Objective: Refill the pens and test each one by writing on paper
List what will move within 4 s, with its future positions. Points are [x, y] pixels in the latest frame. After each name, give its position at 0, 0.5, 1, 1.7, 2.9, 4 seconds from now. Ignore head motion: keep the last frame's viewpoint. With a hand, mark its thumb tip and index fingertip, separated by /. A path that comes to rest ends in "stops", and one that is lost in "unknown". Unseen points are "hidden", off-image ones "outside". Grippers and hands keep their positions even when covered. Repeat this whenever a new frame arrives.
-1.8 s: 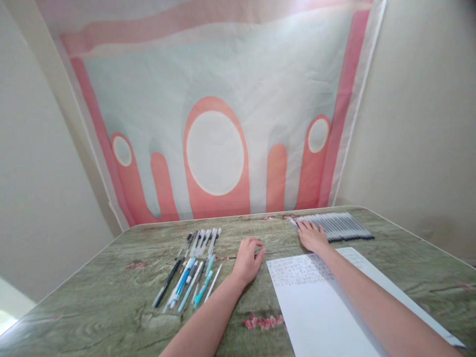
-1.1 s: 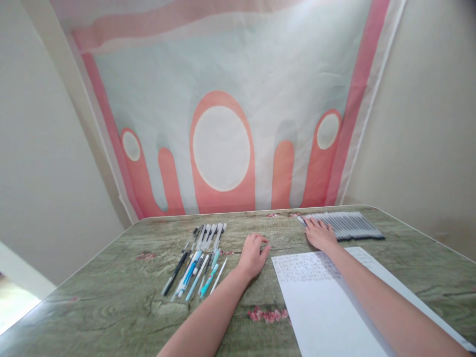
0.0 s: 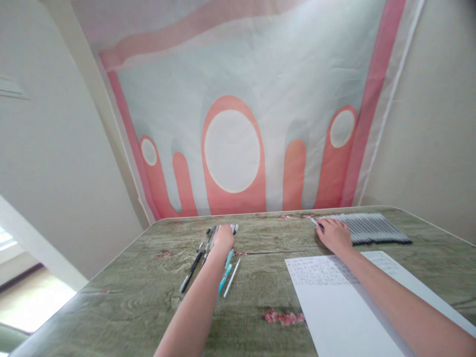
clear gel pen: [234, 232] [239, 232] [252, 233] [272, 239] [274, 243] [272, 233]
left hand: [229, 235]/[231, 233] [233, 236]/[235, 234] [247, 238]/[249, 235] [270, 247]/[271, 246] [271, 252]/[269, 249] [272, 239]/[273, 243]
right hand: [319, 226]/[318, 223] [320, 226]/[319, 226] [320, 226]/[319, 226] [306, 227]/[301, 226] [287, 249]/[282, 248] [291, 239]/[286, 237]

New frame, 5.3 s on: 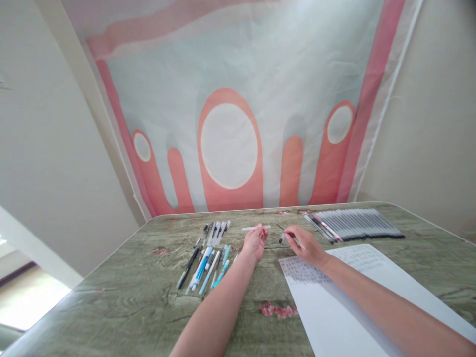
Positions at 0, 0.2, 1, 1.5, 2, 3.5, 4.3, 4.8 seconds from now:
left hand: [262, 225]/[261, 228] [263, 225]/[262, 228] [265, 226]/[265, 228] [260, 223]/[261, 225] [264, 226]/[263, 228] [268, 229]/[266, 229] [272, 230]/[270, 229] [274, 231]/[271, 229]
right hand: [289, 239]/[284, 235] [288, 243]/[284, 242] [287, 239]/[284, 239] [283, 239]/[280, 233] [281, 245]/[277, 245] [287, 232]/[286, 228] stops

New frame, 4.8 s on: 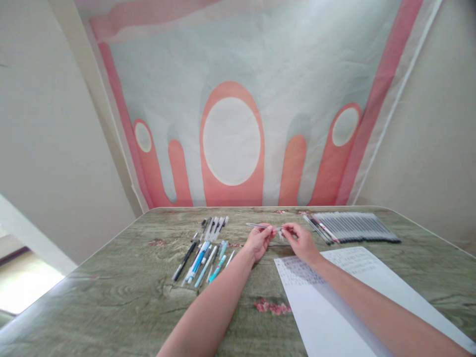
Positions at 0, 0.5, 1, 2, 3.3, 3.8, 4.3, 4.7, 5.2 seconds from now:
clear gel pen: [262, 227] [264, 227] [264, 226] [265, 227] [265, 227] [265, 227] [265, 226] [272, 225] [302, 216]
left hand: [272, 228]/[269, 227] [273, 228]/[270, 227] [274, 228]/[270, 226] [273, 228]/[270, 226] [275, 228]/[272, 226] [276, 229]/[273, 227] [276, 229]/[273, 227] [279, 225]/[281, 228] [301, 264]/[294, 255]
right hand: [285, 232]/[283, 229] [286, 231]/[283, 226] [287, 230]/[283, 233] [287, 230]/[284, 234] [287, 230]/[286, 232] [287, 230]/[286, 237] [287, 229]/[287, 240] [284, 235]/[283, 223] [307, 213]/[297, 217]

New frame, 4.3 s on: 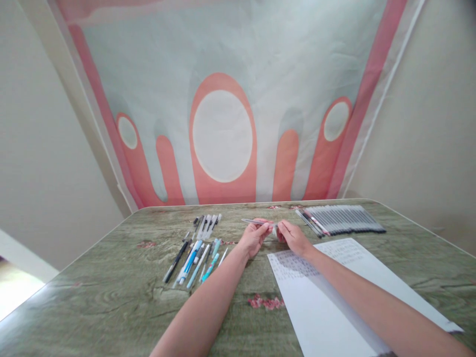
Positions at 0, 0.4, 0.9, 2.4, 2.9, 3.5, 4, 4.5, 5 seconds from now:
clear gel pen: [258, 223] [265, 222] [295, 211] [368, 258] [368, 259] [368, 258] [362, 250] [287, 225] [286, 231]
left hand: [269, 226]/[266, 223] [272, 221]/[274, 224] [294, 259]/[287, 250] [294, 261]/[287, 251] [294, 262]/[287, 251] [294, 262]/[288, 251] [293, 262]/[287, 251] [284, 247]/[280, 245] [264, 234]/[267, 232]
right hand: [280, 225]/[280, 236] [277, 231]/[276, 219] [299, 209]/[289, 212] [349, 260]/[354, 267] [349, 261]/[354, 267] [350, 260]/[354, 266] [336, 250]/[334, 253] [280, 222]/[276, 220] [282, 231]/[277, 224]

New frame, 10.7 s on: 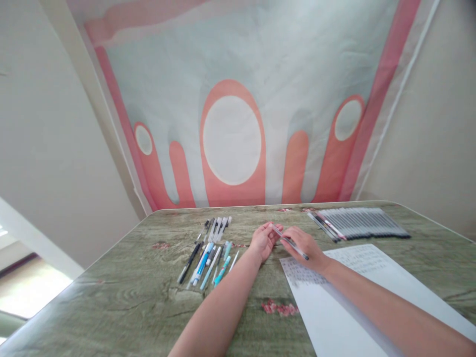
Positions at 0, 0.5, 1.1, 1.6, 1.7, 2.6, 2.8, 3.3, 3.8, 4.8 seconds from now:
clear gel pen: [290, 243] [293, 241] [295, 240] [287, 236] [280, 233] [314, 218] [314, 220] [313, 220] [319, 225] [319, 225]
clear pen cap: [274, 229] [278, 226] [281, 225] [275, 222] [269, 220] [309, 212] stops
teal pen: [222, 271] [222, 271] [222, 271] [222, 271] [222, 271] [222, 271] [222, 271] [220, 275] [218, 279] [239, 271]
left hand: [274, 225]/[272, 225] [276, 224]/[276, 221] [276, 224]/[278, 220] [276, 225]/[270, 216] [272, 223]/[264, 214] [275, 226]/[272, 223] [278, 228]/[275, 225] [277, 234]/[281, 232] [227, 263]/[227, 261] [236, 279]/[238, 279]
right hand: [286, 244]/[282, 239] [287, 239]/[284, 236] [289, 239]/[286, 239] [286, 236]/[281, 234] [289, 233]/[284, 230] [320, 225]/[320, 221] [321, 225]/[321, 218] [317, 227]/[318, 225] [273, 247]/[273, 251] [246, 240]/[243, 240]

